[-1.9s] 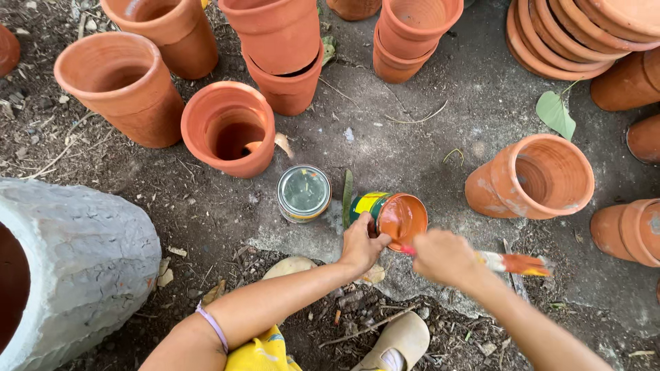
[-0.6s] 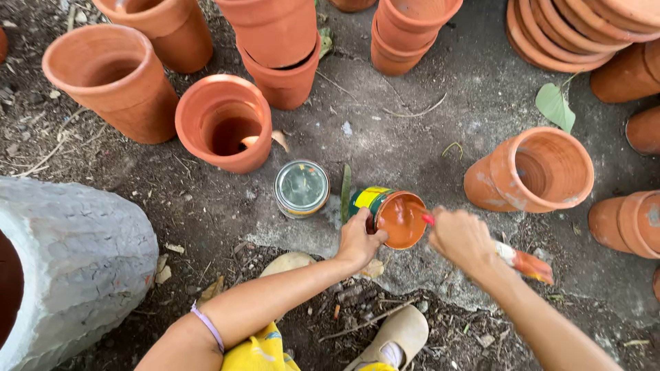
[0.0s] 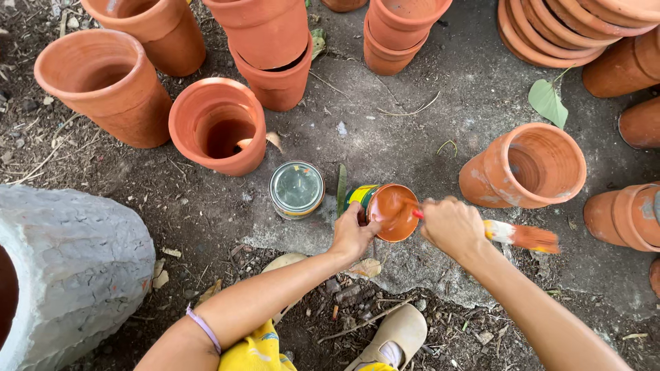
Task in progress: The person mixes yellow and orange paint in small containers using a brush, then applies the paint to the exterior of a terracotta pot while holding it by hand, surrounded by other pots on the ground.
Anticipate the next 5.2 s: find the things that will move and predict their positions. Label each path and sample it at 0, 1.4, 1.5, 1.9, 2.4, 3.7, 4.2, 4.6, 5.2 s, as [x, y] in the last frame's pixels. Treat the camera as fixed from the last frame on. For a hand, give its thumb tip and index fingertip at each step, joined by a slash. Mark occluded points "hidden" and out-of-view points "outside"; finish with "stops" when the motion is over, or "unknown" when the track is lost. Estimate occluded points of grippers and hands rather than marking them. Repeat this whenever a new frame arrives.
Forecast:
small green and yellow can of orange paint: [385, 211] [385, 212] [386, 210] [387, 214] [388, 210] [581, 302] outside outside outside
paintbrush with yellow and red handle: [489, 230] [469, 224] [473, 233] [482, 221] [486, 223] outside outside outside outside
thin wooden stirring stick: [402, 210] [391, 223] [398, 225] [402, 213] [399, 220] [649, 320] outside outside outside
left hand: [376, 226]/[364, 222] [379, 225]/[367, 219] [375, 223]/[365, 218] [379, 226]/[367, 219] [375, 222]/[365, 214] [442, 247]/[435, 242] [485, 327]/[480, 318] outside outside
right hand: [428, 221]/[436, 215] [420, 225]/[418, 214] [425, 236]/[425, 234] [426, 212]/[429, 206] [425, 225]/[431, 221] [581, 299]/[599, 242] outside outside outside

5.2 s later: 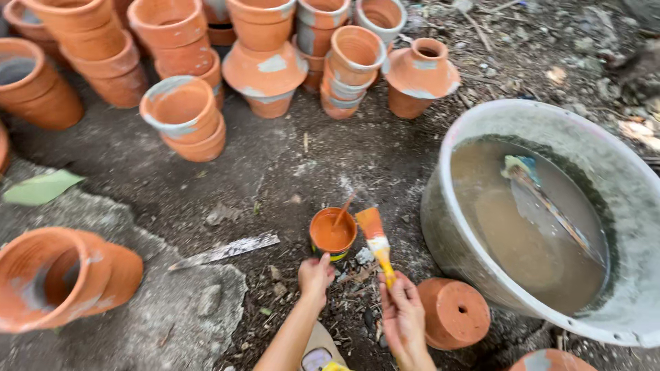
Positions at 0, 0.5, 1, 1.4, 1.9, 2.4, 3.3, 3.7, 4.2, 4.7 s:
paintbrush with yellow and red handle: [382, 256] [300, 259] [292, 277] [311, 274] [307, 283] [302, 283] [313, 280] [307, 282] [313, 280] [319, 278]
left hand: [328, 254]/[327, 259] [308, 271]/[312, 267] [292, 254]/[294, 241] [311, 233]/[318, 234] [311, 239]/[320, 242] [311, 227]/[315, 239] [321, 242]/[323, 246] [315, 236]/[319, 244] [306, 223]/[321, 243] [315, 234]/[325, 242]
right hand: [400, 284]/[396, 276] [485, 216]/[483, 216] [469, 244]/[474, 250] [454, 188]/[455, 197] [318, 221]/[316, 231] [458, 230]/[468, 248] [318, 224]/[313, 231] [461, 186]/[466, 198] [456, 219]/[456, 231] [319, 220]/[315, 235]

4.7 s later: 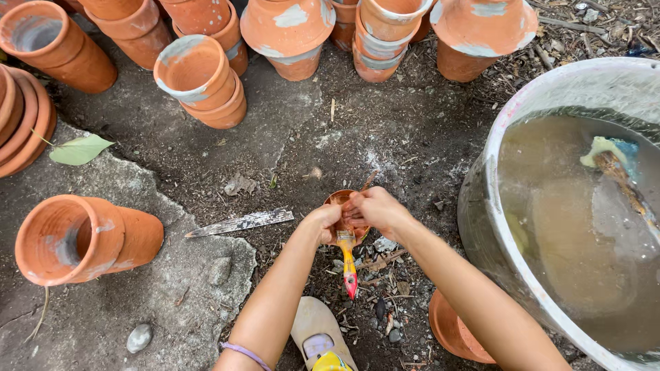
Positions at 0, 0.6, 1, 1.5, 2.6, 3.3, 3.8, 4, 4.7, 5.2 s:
paintbrush with yellow and red handle: [348, 253] [345, 254] [324, 241] [338, 242] [348, 243] [191, 369] outside outside outside [158, 359]
thin wooden stirring stick: [364, 188] [364, 188] [364, 188] [364, 188] hidden [346, 209] [342, 211] [347, 221] [350, 211] [352, 221]
left hand: [349, 206]/[359, 215] [349, 212]/[353, 215] [354, 204]/[348, 212] [345, 201]/[355, 207] [356, 183]/[360, 203] [231, 329]/[235, 304] [226, 330]/[231, 299] [222, 327]/[223, 315] [214, 336]/[215, 313] [206, 334]/[215, 312]
right hand: [352, 193]/[345, 208] [396, 192]/[394, 187] [585, 167]/[591, 175] [489, 171]/[480, 186] [377, 206]/[376, 200] [381, 209]/[385, 200] [375, 217]/[390, 203] [378, 200]/[385, 197] [384, 198]/[391, 195] [382, 204]/[391, 202]

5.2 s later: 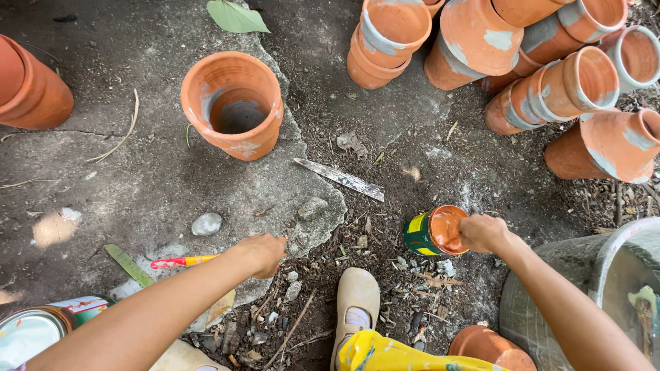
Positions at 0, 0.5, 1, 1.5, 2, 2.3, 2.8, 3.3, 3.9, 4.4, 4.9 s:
paintbrush with yellow and red handle: [206, 260] [207, 255] [204, 255] [206, 250] [209, 250] [205, 250] [206, 248] [208, 247] [214, 230] [203, 234] [209, 240]
thin wooden stirring stick: [453, 238] [455, 224] [453, 217] [457, 225] [454, 235] [451, 214] [458, 222] [453, 233] hidden hidden hidden
left hand: [264, 262]/[273, 245] [265, 258]/[276, 243] [263, 260]/[274, 245] [263, 259]/[275, 242] [264, 259]/[277, 242] [263, 260]/[274, 242] [261, 261]/[273, 242] [261, 265]/[274, 243] [285, 258]/[280, 251] [282, 266]/[271, 252] [271, 261]/[272, 250]
right hand: [463, 235]/[467, 237] [464, 230]/[463, 229] [461, 220]/[467, 218] [471, 224]/[472, 227] [464, 233]/[470, 238] [465, 221]/[465, 223] [460, 223]/[467, 223] [463, 227]/[463, 226] [417, 209]/[417, 208] unknown

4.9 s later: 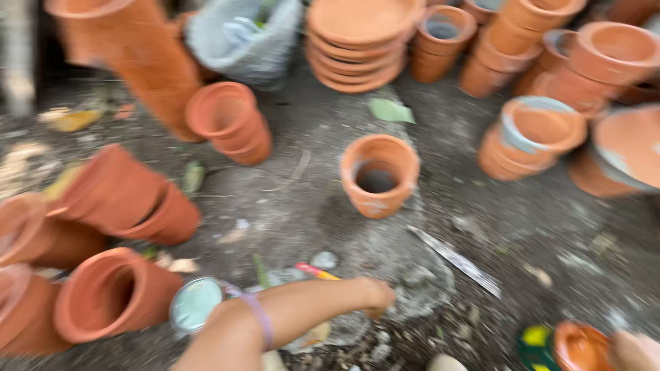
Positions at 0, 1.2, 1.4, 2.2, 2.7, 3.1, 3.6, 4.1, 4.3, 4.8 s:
paintbrush with yellow and red handle: [328, 276] [327, 288] stops
thin wooden stirring stick: hidden [621, 363] [609, 369] outside [600, 362] outside outside outside [606, 369] [603, 363]

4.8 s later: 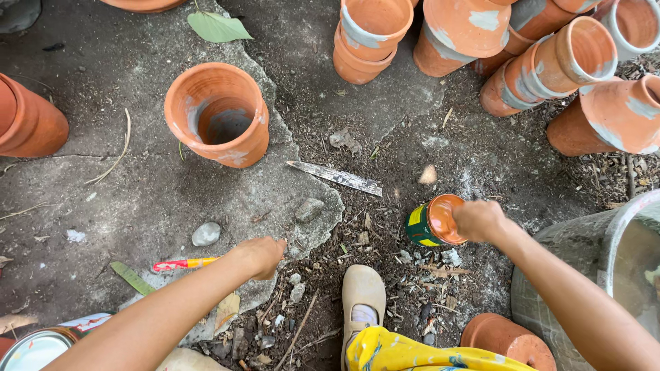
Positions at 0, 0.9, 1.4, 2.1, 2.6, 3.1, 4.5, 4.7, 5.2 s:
paintbrush with yellow and red handle: [203, 262] [205, 260] [204, 263] [213, 230] hidden hidden [203, 254] stops
left hand: [260, 266]/[272, 249] [260, 266]/[273, 249] [260, 268]/[271, 249] [291, 244]/[302, 232] unknown
right hand: [463, 217]/[469, 219] [465, 221]/[473, 218] [462, 213]/[465, 215] [486, 211]/[490, 213] [462, 214]/[468, 207] [464, 210]/[465, 209] [461, 210]/[467, 214] [464, 212]/[468, 214] [469, 220]/[474, 221]

